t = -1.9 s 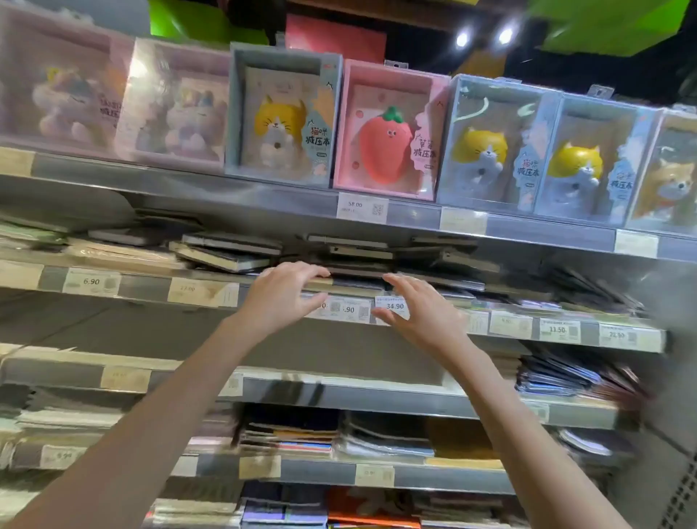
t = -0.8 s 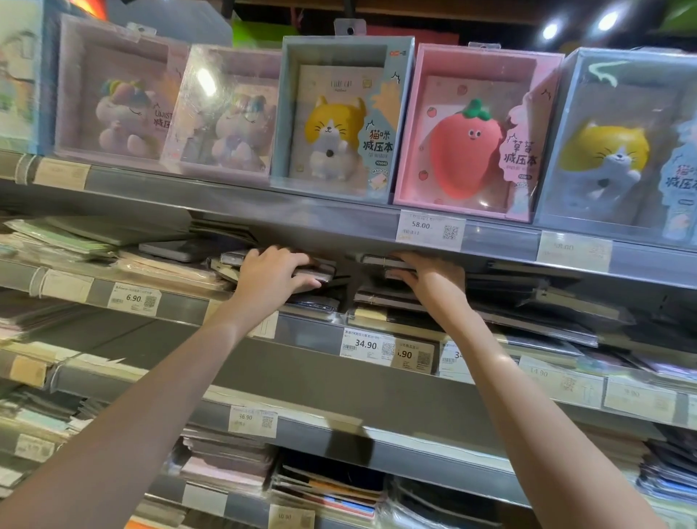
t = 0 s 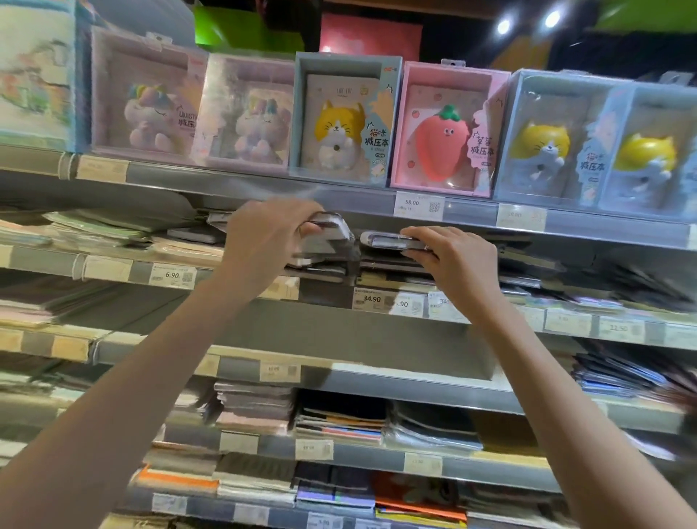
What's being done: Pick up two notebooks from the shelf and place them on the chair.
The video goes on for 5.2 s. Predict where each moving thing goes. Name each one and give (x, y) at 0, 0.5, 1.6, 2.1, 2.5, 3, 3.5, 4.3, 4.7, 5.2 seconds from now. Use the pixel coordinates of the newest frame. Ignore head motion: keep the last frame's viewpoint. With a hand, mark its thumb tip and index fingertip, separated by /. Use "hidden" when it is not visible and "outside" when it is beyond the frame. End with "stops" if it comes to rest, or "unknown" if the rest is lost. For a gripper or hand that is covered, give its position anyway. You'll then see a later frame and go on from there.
small black notebook with teal lettering: (292, 229) (281, 458) outside outside outside outside outside outside outside hidden
small black notebook with green lettering: (397, 241) (349, 437) outside outside outside outside outside outside stops
left hand: (324, 219)/(315, 212) (315, 370)/(306, 380) outside outside outside outside outside outside outside (283, 479)/(289, 456)
right hand: (404, 245)/(403, 233) (393, 394)/(392, 368) outside outside outside outside outside outside outside (316, 486)/(319, 461)

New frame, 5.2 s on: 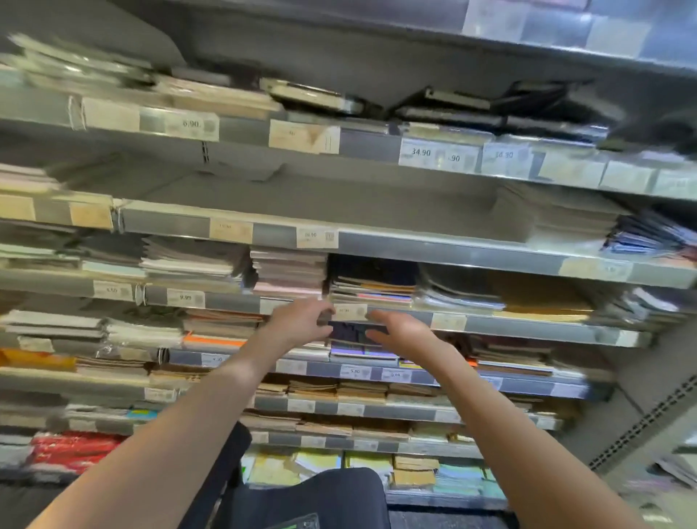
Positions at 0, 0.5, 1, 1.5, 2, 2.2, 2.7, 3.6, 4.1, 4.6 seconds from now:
dark wrapped notebook with tan band: (457, 99) (457, 99) (457, 99) (457, 99) (454, 105) (448, 107) (452, 94) (461, 105) (490, 65) (486, 129)
checkered notebook with tan band: hidden hidden hidden (542, 94) (553, 92) (552, 93) (553, 93) (552, 112) (595, 75) (609, 128)
left hand: (336, 324)/(337, 308) (377, 216)/(375, 199) (462, 105)/(457, 88) (510, 103)/(499, 86) (469, 96)/(469, 79) (454, 101)/(454, 87) (441, 85)/(450, 76) (442, 122)/(458, 97) (468, 66)/(485, 32) (492, 82)/(510, 49)
right hand: (367, 329)/(365, 312) (414, 224)/(414, 211) (493, 115)/(489, 99) (556, 107)/(560, 78) (567, 103)/(566, 84) (566, 102)/(566, 80) (559, 90)/(557, 74) (559, 125)/(554, 104) (590, 77)/(585, 54) (613, 116)/(609, 82)

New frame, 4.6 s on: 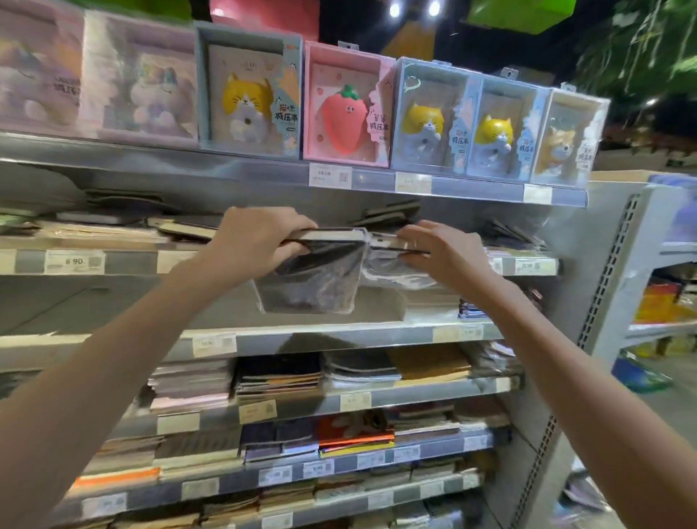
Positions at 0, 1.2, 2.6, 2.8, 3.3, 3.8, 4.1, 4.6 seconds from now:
dark wrapped notebook with tan band: (313, 267) outside outside outside outside stops
checkered notebook with tan band: (397, 256) outside outside outside outside outside outside outside
left hand: (308, 239)/(319, 217) outside outside outside outside outside outside outside
right hand: (396, 250)/(392, 228) outside outside outside outside outside outside outside

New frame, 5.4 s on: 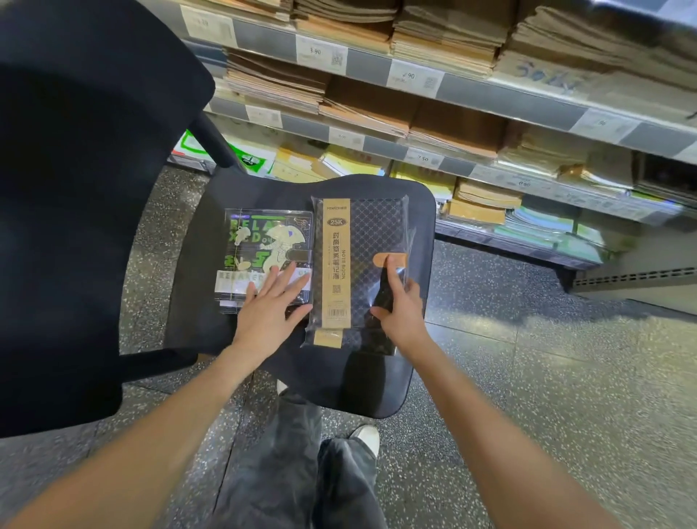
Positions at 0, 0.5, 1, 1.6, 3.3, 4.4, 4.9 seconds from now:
left hand: (310, 302)/(307, 269) (303, 291)/(301, 264) (331, 235)/(340, 201) outside unknown
right hand: (376, 305)/(391, 253) (373, 301)/(388, 254) (414, 256)/(425, 231) outside unknown

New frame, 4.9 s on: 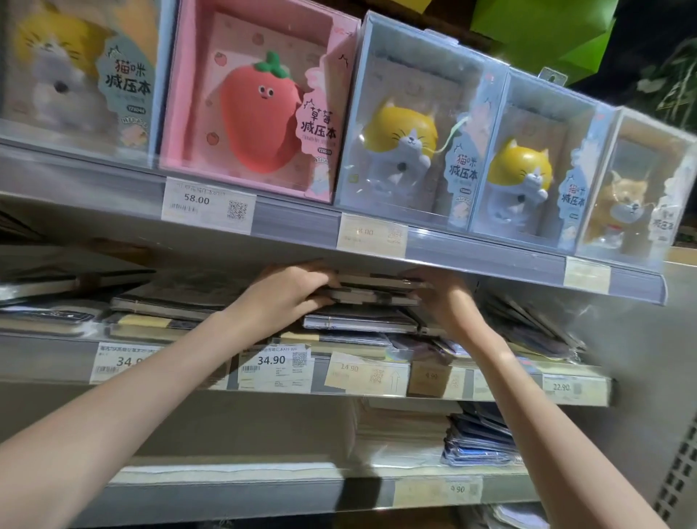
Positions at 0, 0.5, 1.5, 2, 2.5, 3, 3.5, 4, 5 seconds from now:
small black notebook with green and blue lettering: (365, 296) (337, 317) (365, 322) (249, 412) hidden hidden hidden outside hidden
brown monogram notebook: (387, 282) (432, 319) (422, 303) (442, 350) outside outside outside outside outside
left hand: (331, 298)/(335, 286) (276, 308)/(296, 289) (333, 296)/(351, 283) (239, 313)/(290, 294) outside outside outside outside outside
right hand: (414, 289)/(399, 271) (461, 347)/(461, 318) (450, 315)/(437, 286) (462, 341)/(453, 304) outside outside outside outside outside

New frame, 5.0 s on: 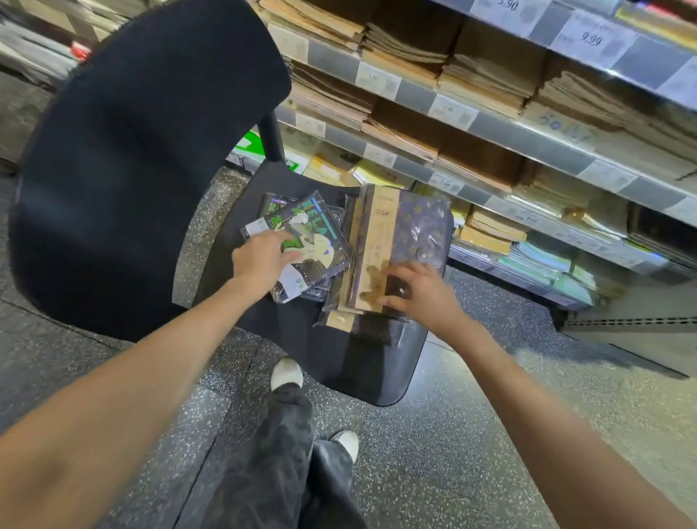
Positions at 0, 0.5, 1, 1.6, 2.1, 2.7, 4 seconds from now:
left hand: (300, 248)/(290, 234) (304, 257)/(308, 211) (300, 237)/(272, 206) (301, 247)/(276, 217) (331, 256)/(327, 229) (488, 121)/(501, 69) unknown
right hand: (379, 297)/(382, 266) (394, 290)/(406, 245) (393, 289)/(405, 247) (380, 292)/(383, 254) (402, 285)/(407, 256) (616, 145)/(609, 85) unknown

